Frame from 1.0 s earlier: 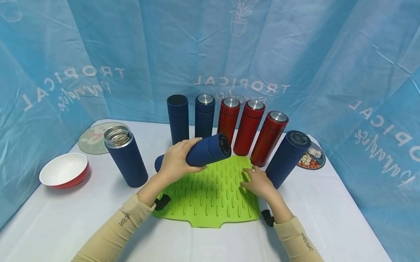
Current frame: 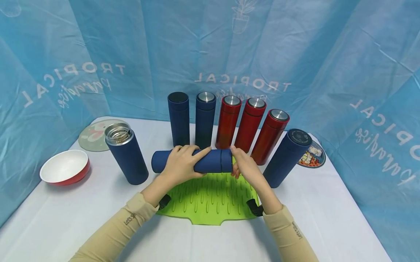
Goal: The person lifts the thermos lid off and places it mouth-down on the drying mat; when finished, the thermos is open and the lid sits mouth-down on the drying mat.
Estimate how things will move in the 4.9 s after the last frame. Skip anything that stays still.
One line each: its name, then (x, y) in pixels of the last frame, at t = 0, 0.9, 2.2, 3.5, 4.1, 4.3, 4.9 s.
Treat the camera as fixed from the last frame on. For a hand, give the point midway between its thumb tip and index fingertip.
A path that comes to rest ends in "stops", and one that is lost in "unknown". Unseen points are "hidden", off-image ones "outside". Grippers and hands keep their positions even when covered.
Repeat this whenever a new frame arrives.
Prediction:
right hand: (225, 149) (221, 158) (223, 156) (225, 153) (225, 159) stops

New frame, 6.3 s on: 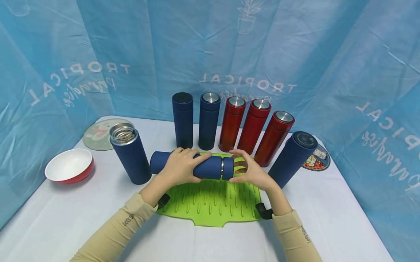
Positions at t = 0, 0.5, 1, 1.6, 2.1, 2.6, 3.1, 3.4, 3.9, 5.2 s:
navy blue thermos body: (186, 165) (187, 165) (186, 165) (187, 165) (186, 165) (186, 165) (187, 164) (188, 159) (181, 143) (160, 130)
left hand: (202, 167) (203, 167) (202, 167) (202, 167) (201, 167) (201, 167) (201, 164) (199, 156) (185, 135) (157, 121)
right hand: (225, 164) (227, 158) (226, 162) (227, 160) (226, 164) (226, 167) (232, 165) stops

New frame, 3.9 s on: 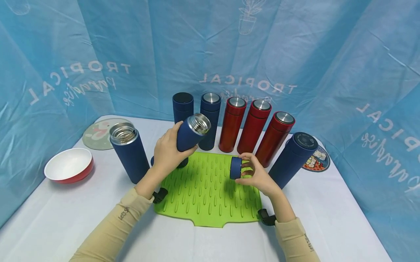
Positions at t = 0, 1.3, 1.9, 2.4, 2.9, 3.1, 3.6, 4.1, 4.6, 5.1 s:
navy blue thermos body: (181, 143) (160, 130) (157, 130) stops
navy blue thermos lid: (236, 168) hidden (233, 170) (233, 170) (231, 169) (229, 167) (224, 162) (219, 156) (216, 152) (208, 151)
left hand: (185, 135) (157, 121) (153, 120) (150, 120) (150, 126) (153, 132) (159, 136) (168, 149) (166, 166) (164, 174)

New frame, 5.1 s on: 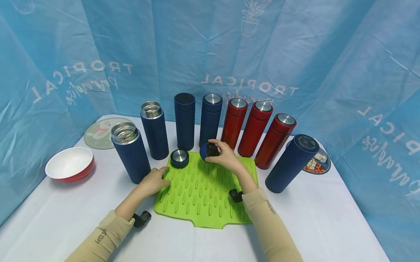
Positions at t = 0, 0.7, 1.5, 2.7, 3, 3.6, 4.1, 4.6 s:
navy blue thermos lid: (209, 151) (201, 157) stops
left hand: (165, 174) (163, 179) (164, 179) (164, 179) (164, 179) (164, 179) (164, 177) (177, 141)
right hand: (202, 149) (195, 155) (194, 157) (218, 153) (231, 160) (243, 172) (244, 178) (244, 179)

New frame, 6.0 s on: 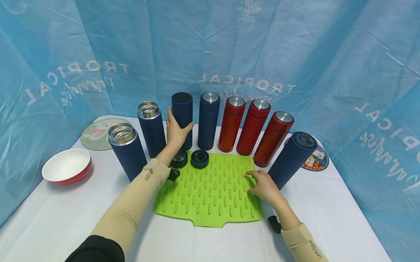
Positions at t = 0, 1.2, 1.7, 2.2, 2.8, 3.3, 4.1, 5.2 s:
navy blue thermos body: (184, 124) (186, 120) (191, 130) (195, 148) (194, 159) (193, 162) (192, 163) (190, 166)
navy blue thermos lid: (182, 100) (184, 97) (202, 102) (228, 142) (233, 161) (233, 166) (232, 168) (231, 170)
left hand: (177, 114) (181, 109) (193, 117) (208, 144) (211, 159) (212, 164) (211, 166) (209, 168)
right hand: (242, 181) (241, 180) (240, 180) (241, 180) (241, 155) (232, 154) (227, 160) (227, 168)

